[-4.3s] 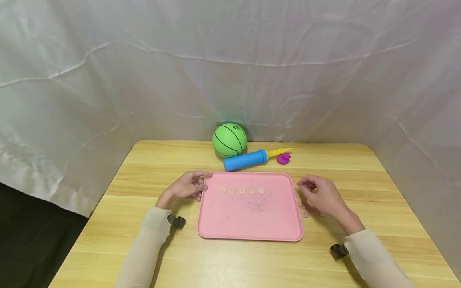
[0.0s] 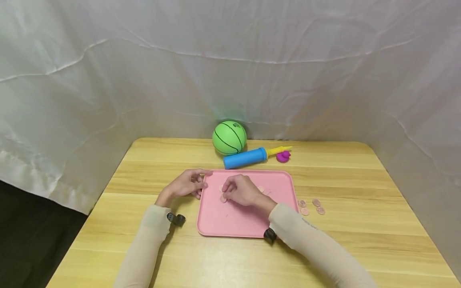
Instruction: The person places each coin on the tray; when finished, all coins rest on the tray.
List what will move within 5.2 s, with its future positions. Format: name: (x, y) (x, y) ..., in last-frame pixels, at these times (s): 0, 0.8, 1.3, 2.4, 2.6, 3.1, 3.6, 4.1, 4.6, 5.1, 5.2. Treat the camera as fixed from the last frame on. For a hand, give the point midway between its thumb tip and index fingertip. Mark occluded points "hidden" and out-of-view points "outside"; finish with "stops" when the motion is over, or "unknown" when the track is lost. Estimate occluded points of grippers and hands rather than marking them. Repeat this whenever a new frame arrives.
small pinkish coin: (316, 202) (316, 202) (316, 202) (316, 202) (316, 202) (318, 201) (317, 201) (317, 196) (302, 192) (288, 191) (284, 192)
right hand: (225, 195) (255, 185) (281, 184) (313, 197) (313, 202) (318, 201) (318, 203) (316, 195) (302, 191) (287, 191) (284, 191)

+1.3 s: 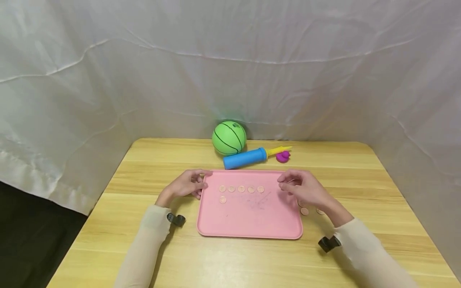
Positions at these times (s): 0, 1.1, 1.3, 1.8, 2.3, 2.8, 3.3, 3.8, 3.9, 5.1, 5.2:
small pinkish coin: (316, 202) (316, 202) (316, 202) (317, 201) (317, 201) (316, 196) (302, 193) (288, 191) (284, 192) (234, 200) (234, 199)
right hand: (280, 184) (312, 197) (313, 203) (317, 201) (317, 203) (315, 195) (302, 191) (287, 191) (283, 191) (235, 199) (235, 199)

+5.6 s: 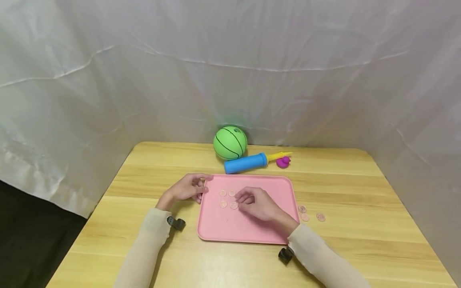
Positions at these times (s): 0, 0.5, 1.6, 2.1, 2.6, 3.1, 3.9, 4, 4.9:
small pinkish coin: (303, 209) (303, 209) (303, 209) (303, 209) (303, 209) (302, 209) (297, 198) (294, 196) (254, 200)
right hand: (239, 202) (239, 206) (267, 193) (292, 187) (303, 200) (303, 207) (298, 198) (295, 196) (256, 201)

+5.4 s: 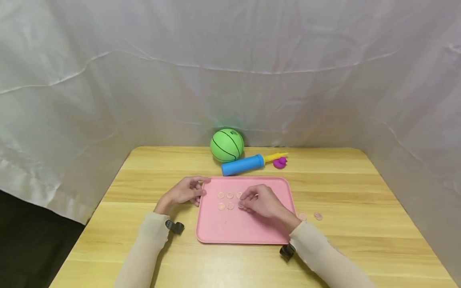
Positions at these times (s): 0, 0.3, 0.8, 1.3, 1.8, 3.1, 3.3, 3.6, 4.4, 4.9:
small pinkish coin: (318, 216) (318, 216) (318, 216) hidden hidden (318, 216) (319, 215) (320, 214) (306, 211) (294, 204)
right hand: (242, 203) (242, 203) (247, 198) (261, 197) (283, 193) (315, 211) (316, 211) (314, 212) (306, 211) (293, 204)

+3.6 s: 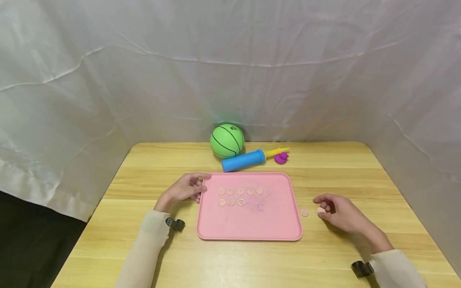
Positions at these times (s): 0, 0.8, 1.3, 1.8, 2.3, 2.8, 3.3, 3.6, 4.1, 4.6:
small pinkish coin: (321, 210) (307, 208) (294, 201) (279, 199) (268, 200) (262, 200) (255, 201) (252, 203) stops
right hand: (316, 208) (307, 208) (294, 201) (279, 198) (268, 200) (262, 199) (256, 199) (254, 199) (254, 196) (271, 192)

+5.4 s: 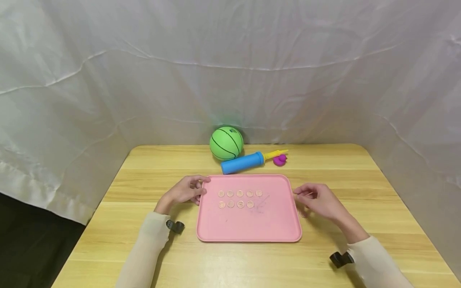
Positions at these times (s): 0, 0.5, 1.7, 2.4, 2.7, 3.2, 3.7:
small pinkish coin: (305, 214) (305, 214) (306, 204) (294, 198) (288, 197) (275, 197) (264, 202)
right hand: (296, 196) (302, 207) (306, 205) (295, 196) (288, 198) (276, 196) (264, 200)

